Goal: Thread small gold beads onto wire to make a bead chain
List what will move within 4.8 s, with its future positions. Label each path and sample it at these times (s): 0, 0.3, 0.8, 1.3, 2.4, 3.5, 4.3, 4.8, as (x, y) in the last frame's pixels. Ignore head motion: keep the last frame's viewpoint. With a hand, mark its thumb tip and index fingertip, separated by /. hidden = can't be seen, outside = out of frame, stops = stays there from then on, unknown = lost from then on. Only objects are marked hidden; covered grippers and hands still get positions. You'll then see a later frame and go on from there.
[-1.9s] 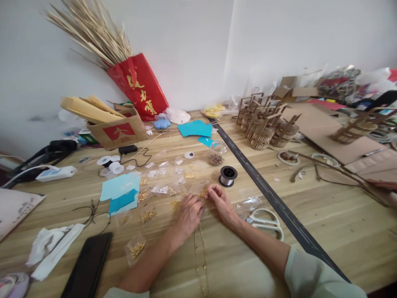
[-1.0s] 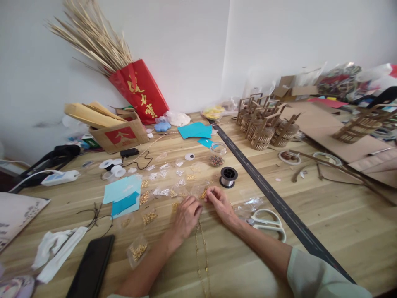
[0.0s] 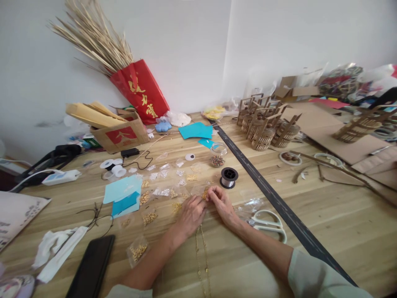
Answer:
left hand: (205, 208)/(207, 211) (198, 206)/(196, 207) (194, 209)/(191, 206) (194, 210)/(191, 207) (195, 211)/(191, 209) (195, 211)/(194, 211) stops
right hand: (208, 190)/(209, 197) (206, 194)/(208, 200) (201, 209)/(200, 212) (200, 211)/(198, 213) stops

